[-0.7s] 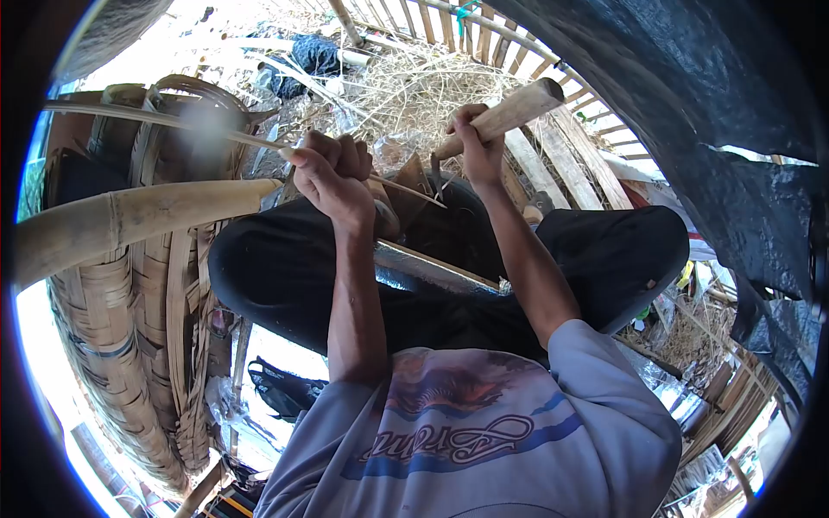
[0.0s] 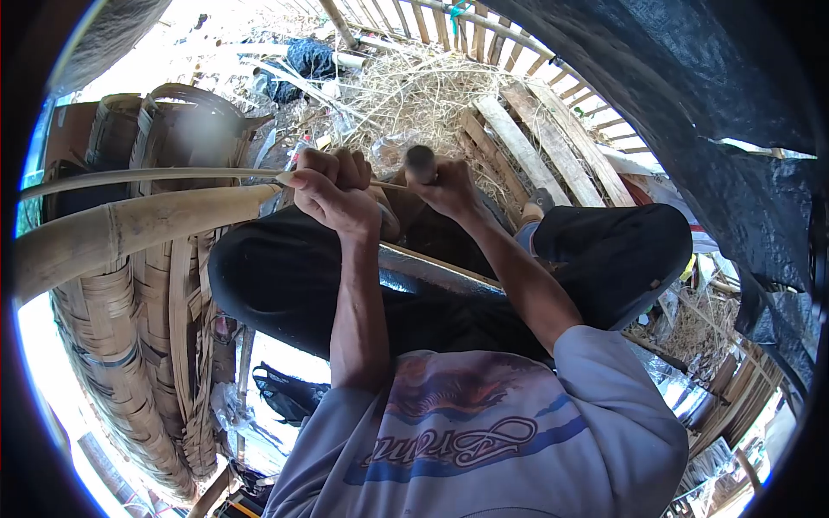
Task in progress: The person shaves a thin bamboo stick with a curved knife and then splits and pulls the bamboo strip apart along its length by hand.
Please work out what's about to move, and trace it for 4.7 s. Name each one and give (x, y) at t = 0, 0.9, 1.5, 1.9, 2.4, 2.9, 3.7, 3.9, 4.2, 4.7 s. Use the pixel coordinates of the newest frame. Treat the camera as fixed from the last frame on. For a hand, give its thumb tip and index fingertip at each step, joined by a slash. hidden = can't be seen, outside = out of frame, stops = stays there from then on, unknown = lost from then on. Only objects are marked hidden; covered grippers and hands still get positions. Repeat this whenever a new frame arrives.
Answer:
thin bamboo strip: (269, 174) (268, 170) (268, 172) (273, 163) (267, 171) (262, 170) (273, 167) (305, 163) (254, 182) (267, 171)
curved knife with wooden handle: (421, 170) (440, 162) (438, 167) (448, 171) (449, 171) (449, 187) (453, 157) (446, 181) (472, 143) (480, 147)
left hand: (283, 181)/(325, 186) (291, 177)/(339, 182) (289, 181)/(338, 183) (283, 172)/(335, 177) (285, 179)/(334, 181) (281, 179)/(327, 185) (283, 172)/(328, 180) (324, 174)/(359, 187) (256, 195)/(304, 195) (281, 177)/(328, 182)
right hand: (408, 182)/(415, 169) (414, 167)/(421, 160) (414, 174)/(420, 164) (425, 178)/(432, 174) (427, 177)/(433, 177) (435, 188)/(443, 187) (428, 167)/(434, 172) (426, 190)/(432, 187) (445, 152)/(449, 156) (449, 155)/(455, 152)

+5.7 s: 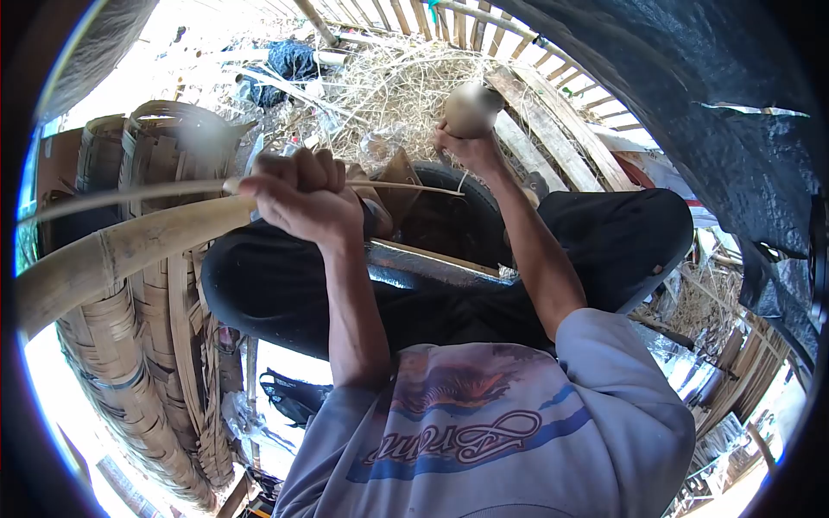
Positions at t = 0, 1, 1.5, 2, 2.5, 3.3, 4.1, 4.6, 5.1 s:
thin bamboo strip: (220, 185) (233, 180) (240, 177) (234, 191) (232, 191) (233, 191) (241, 185) stops
curved knife with wooden handle: (466, 122) (462, 131) (457, 144) (463, 151) (467, 125) (456, 123) (456, 152) (457, 133) (454, 127)
right hand: (437, 134)/(443, 131) (442, 149)/(446, 148) (439, 155)/(445, 154) (450, 167)/(455, 165) (444, 139)/(448, 142) (433, 141)/(437, 141) (445, 162)/(451, 161) (440, 142)/(445, 145) (435, 148)/(439, 148)

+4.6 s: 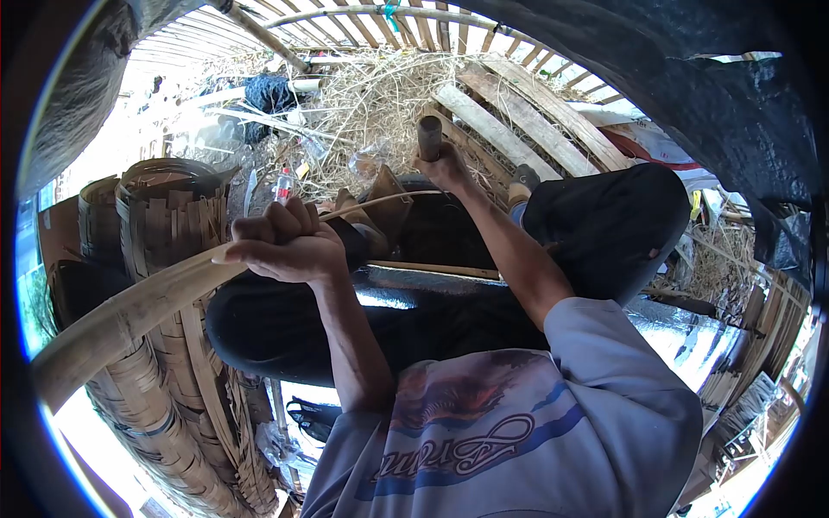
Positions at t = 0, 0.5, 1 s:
curved knife with wooden handle: (430, 144) (426, 139) (437, 122)
right hand: (415, 156)/(422, 158) (411, 164)/(416, 162) (409, 143)/(413, 136)

